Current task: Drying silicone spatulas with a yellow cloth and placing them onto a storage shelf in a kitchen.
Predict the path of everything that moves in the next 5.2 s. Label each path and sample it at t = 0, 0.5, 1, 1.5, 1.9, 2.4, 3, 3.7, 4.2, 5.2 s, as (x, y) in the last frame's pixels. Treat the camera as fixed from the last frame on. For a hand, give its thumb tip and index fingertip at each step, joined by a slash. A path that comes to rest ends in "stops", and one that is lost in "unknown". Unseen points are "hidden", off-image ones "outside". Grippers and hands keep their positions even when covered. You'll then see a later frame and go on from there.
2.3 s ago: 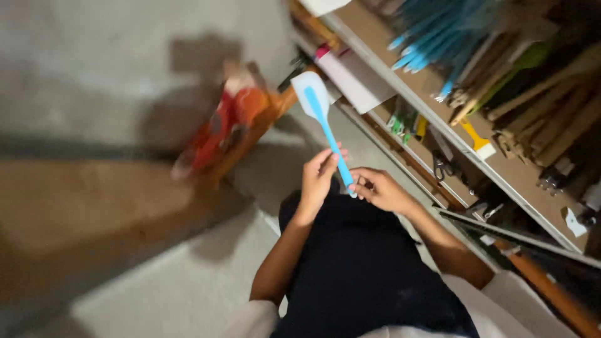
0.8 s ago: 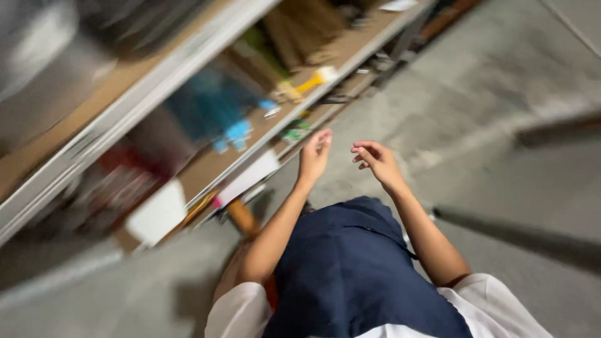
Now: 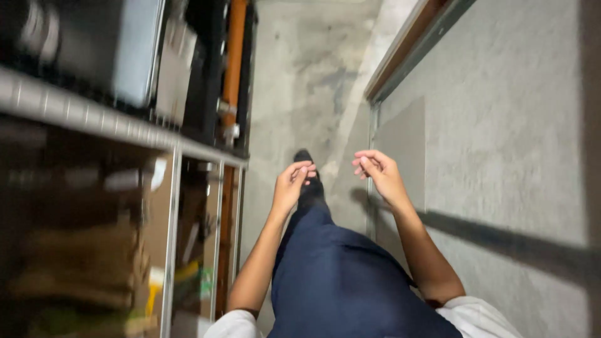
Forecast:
left hand: (304, 167)/(309, 162) (319, 19)/(322, 13) outside outside outside outside outside outside outside outside
right hand: (364, 157)/(357, 154) (372, 20)/(371, 15) outside outside outside outside outside outside outside outside

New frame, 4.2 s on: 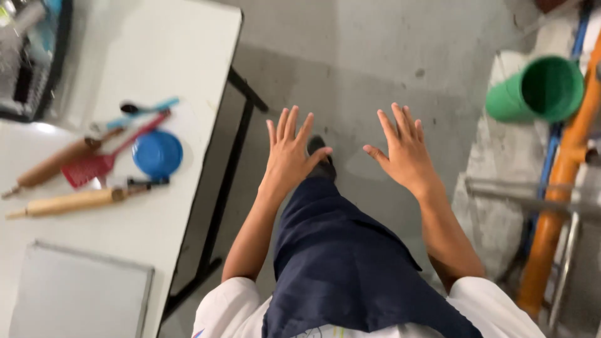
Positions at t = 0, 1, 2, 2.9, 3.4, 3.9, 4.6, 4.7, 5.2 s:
left hand: (329, 149)/(307, 113) outside outside outside outside outside outside outside outside
right hand: (365, 148)/(382, 111) outside outside outside outside outside outside outside outside

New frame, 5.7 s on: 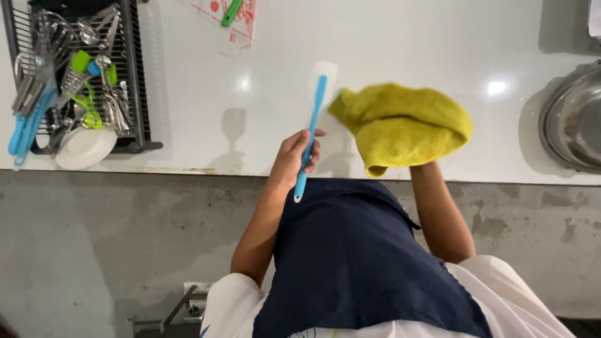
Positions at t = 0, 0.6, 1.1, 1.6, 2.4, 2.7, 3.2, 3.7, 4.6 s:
silicone spatula with blue handle and white head: (312, 131) (334, 134) (323, 135) (330, 152) (323, 125) (333, 124) (313, 127) (280, 91) (307, 106)
yellow cloth: (404, 127) (352, 115) (435, 91) (352, 145) (367, 108) (328, 108) (302, 127) (321, 147) (312, 149)
left hand: (307, 132)/(324, 135) (334, 138)/(334, 151) (322, 139)/(318, 151) (326, 155)/(323, 157) (322, 129)/(321, 145) (333, 136)/(325, 142) (296, 66)/(299, 88) (232, 35)/(249, 34) (275, 38)/(293, 52)
right hand: (364, 122)/(355, 109) (352, 115)/(347, 107) (448, 65)/(418, 82) (343, 126)/(364, 136) (384, 93)/(359, 84) (344, 105)/(333, 98) (306, 112)/(294, 107) (324, 152)/(322, 143) (329, 106)/(307, 120)

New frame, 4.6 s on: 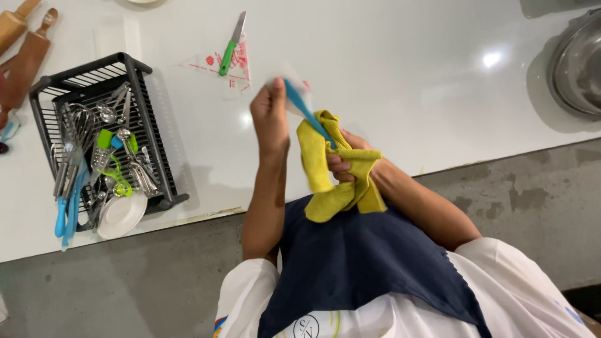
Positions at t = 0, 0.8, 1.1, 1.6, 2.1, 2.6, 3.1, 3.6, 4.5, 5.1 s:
silicone spatula with blue handle and white head: (321, 131) (275, 118) (260, 113) (337, 134) (343, 149) (337, 166) (344, 168) (328, 158) (338, 136) (290, 111)
yellow cloth: (336, 169) (328, 162) (336, 174) (370, 114) (356, 136) (417, 83) (356, 143) (369, 152) (346, 152) (338, 158)
left hand: (279, 79)/(297, 87) (210, 83)/(226, 66) (245, 105)/(265, 110) (342, 127)/(348, 130) (347, 144)/(352, 152) (339, 170)/(336, 180) (346, 173)/(337, 177) (333, 158)/(327, 173) (338, 85)/(329, 83) (246, 68)/(259, 55)
right hand: (341, 125)/(325, 143) (327, 153)/(321, 154) (337, 161)/(328, 164) (387, 102)/(362, 86) (359, 122)/(347, 122) (435, 77)/(411, 83) (355, 160)/(370, 148) (390, 108)/(372, 112) (338, 122)/(330, 124) (326, 170)/(326, 167)

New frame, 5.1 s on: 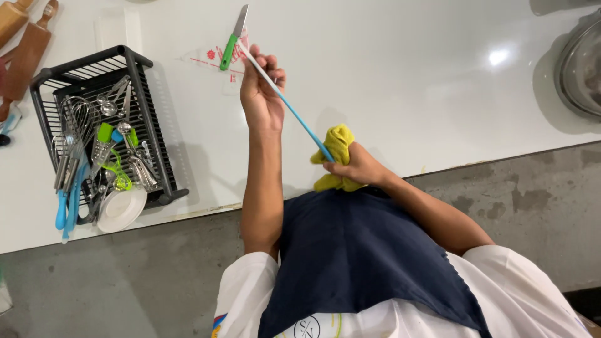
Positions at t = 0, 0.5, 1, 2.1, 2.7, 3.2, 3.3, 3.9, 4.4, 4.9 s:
silicone spatula with blue handle and white head: (290, 107) (301, 99) (338, 148) (332, 144) (336, 121) (333, 127) (324, 122) (294, 97) (318, 122) (296, 129)
yellow cloth: (338, 156) (363, 144) (355, 111) (365, 84) (340, 139) (339, 161) (354, 167) (310, 101) (345, 139) (354, 129)
left hand: (245, 63)/(259, 49) (298, 95)/(303, 78) (341, 145)/(343, 127) (333, 144)/(335, 130) (345, 115)/(319, 69) (325, 105)/(322, 71) (312, 101)/(305, 67) (283, 96)/(275, 81) (336, 132)/(334, 93) (315, 140)/(310, 127)
right hand: (325, 167)/(326, 164) (363, 131)/(358, 122) (353, 68)/(360, 72) (365, 59)/(371, 58) (359, 104)/(334, 105) (346, 119)/(323, 134) (347, 129)/(332, 146) (331, 130)/(325, 121) (348, 155)/(356, 144) (398, 126)/(397, 109)

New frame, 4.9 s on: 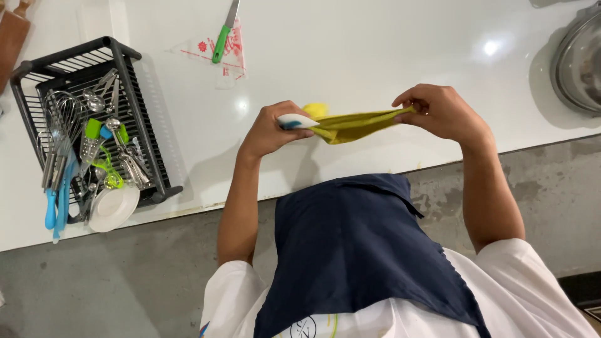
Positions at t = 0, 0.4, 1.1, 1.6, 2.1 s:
silicone spatula with blue handle and white head: (293, 125) (246, 110) (280, 146) (293, 170) (249, 199)
yellow cloth: (352, 125) (329, 102) (341, 77) (338, 97) (338, 97)
left hand: (313, 137)/(308, 123) (283, 99)/(282, 88) (302, 141)/(308, 135) (305, 147)/(308, 144) (210, 206)/(208, 188)
right hand: (397, 121)/(396, 105) (401, 61)/(404, 53) (410, 118)/(410, 114) (367, 162)/(364, 149) (285, 192)/(281, 193)

